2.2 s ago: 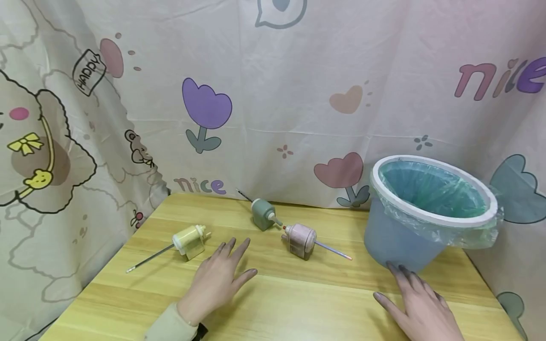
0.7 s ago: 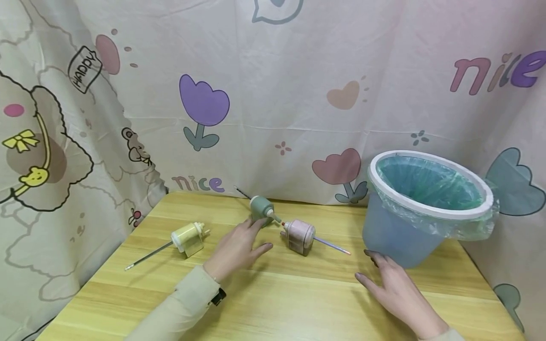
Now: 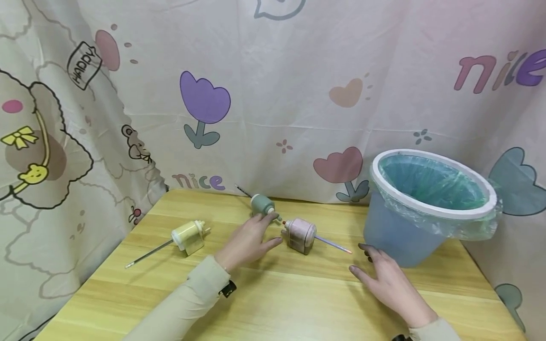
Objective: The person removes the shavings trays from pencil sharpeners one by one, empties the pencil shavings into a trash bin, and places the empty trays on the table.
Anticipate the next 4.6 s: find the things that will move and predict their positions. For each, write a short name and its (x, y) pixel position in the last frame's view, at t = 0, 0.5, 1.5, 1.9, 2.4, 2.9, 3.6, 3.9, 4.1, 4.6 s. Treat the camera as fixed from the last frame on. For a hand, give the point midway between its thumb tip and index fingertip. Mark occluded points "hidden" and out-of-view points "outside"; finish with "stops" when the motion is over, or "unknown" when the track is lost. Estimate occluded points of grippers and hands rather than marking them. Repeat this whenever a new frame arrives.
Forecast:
pink pencil sharpener with blue pencil: (300, 233) (300, 233) (300, 233) (300, 233) (302, 233) (300, 235) (299, 239) (300, 239) (303, 241) (306, 243)
clear plastic shavings tray: (299, 246) (299, 246) (299, 246) (299, 246) (302, 248) (301, 250) (300, 254) (301, 254) (304, 257) (308, 260)
left hand: (275, 228) (279, 226) (292, 227) (295, 229) (297, 231) (296, 234) (295, 238) (296, 237) (298, 239) (300, 242)
right hand: (352, 258) (348, 256) (342, 254) (340, 254) (337, 253) (340, 251) (341, 252) (339, 254) (336, 256) (324, 258)

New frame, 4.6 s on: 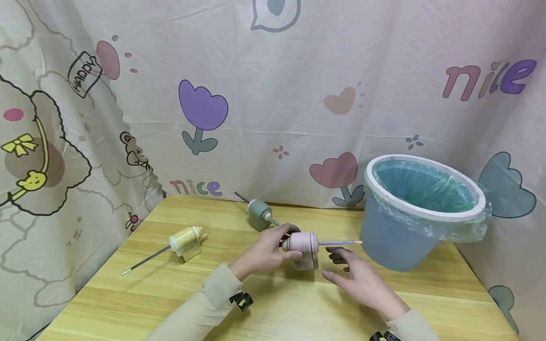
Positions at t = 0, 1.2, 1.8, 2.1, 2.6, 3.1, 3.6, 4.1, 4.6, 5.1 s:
pink pencil sharpener with blue pencil: (302, 246) (300, 255) (299, 257) (300, 259) (299, 261) stops
clear plastic shavings tray: (305, 263) (303, 275) (302, 278) (303, 279) (304, 282) (304, 282) (302, 283) (302, 283) (310, 276) (311, 276)
left hand: (297, 245) (294, 256) (294, 258) (295, 258) (296, 263) stops
right hand: (321, 262) (312, 267) (306, 270) (307, 271) (305, 271) (306, 272) (305, 273) (304, 272) (309, 272) (310, 272)

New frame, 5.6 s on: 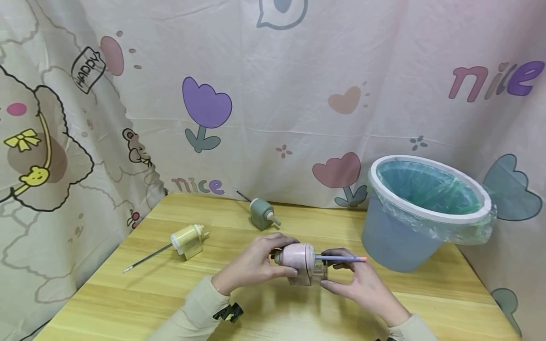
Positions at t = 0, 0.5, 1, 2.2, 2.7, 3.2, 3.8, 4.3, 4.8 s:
pink pencil sharpener with blue pencil: (296, 259) (294, 256) (291, 253) (284, 249) (284, 250) (283, 252) stops
clear plastic shavings tray: (317, 274) (319, 270) (322, 269) (330, 270) (333, 271) stops
left hand: (293, 261) (290, 257) (287, 254) (279, 249) (278, 250) (278, 252) stops
right hand: (316, 270) (320, 270) (326, 270) (334, 274) (338, 275) stops

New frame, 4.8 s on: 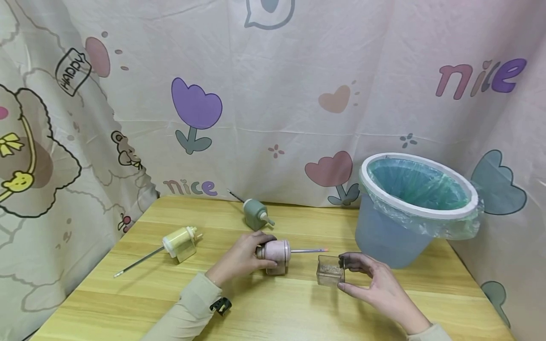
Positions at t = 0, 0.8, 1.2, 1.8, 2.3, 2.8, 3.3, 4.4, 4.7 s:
clear plastic shavings tray: (330, 270) (335, 270) (343, 269) (366, 263) (384, 254) (405, 240) (428, 222) (452, 194) (449, 191)
left hand: (271, 255) (279, 239) (299, 220) (330, 212) (347, 206) (354, 203) (361, 199) (369, 186) (371, 188)
right hand: (335, 273) (340, 273) (348, 271) (374, 265) (394, 256) (420, 242) (442, 225) (467, 198) (462, 194)

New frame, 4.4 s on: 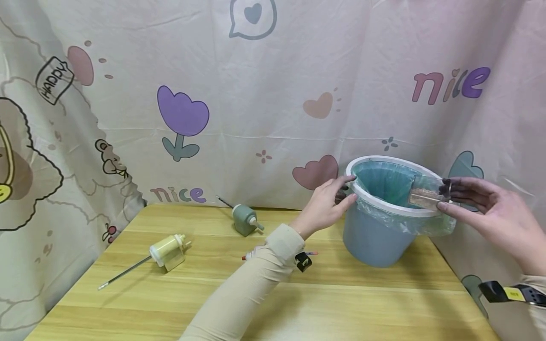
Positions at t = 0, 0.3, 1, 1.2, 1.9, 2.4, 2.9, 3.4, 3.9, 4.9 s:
clear plastic shavings tray: (429, 193) (426, 190) (423, 184) (422, 183) (416, 180) (410, 178) (408, 176) (409, 174) (408, 175) (405, 184)
right hand: (443, 196) (438, 193) (435, 185) (435, 185) (429, 178) (418, 176) (414, 174) (413, 175) (408, 177) (401, 182)

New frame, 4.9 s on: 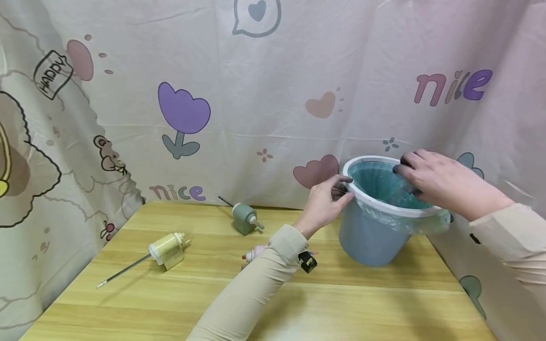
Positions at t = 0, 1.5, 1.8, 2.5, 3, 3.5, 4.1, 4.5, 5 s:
clear plastic shavings tray: (407, 185) (407, 177) (406, 173) (397, 171) (382, 183) (365, 198) (346, 217) (340, 226) (332, 237)
left hand: (350, 188) (349, 189) (347, 191) (324, 200) (309, 207) (297, 214) (285, 223) (280, 227) (273, 230)
right hand: (404, 183) (405, 180) (408, 174) (404, 177) (390, 188) (373, 204) (355, 225) (347, 232) (339, 243)

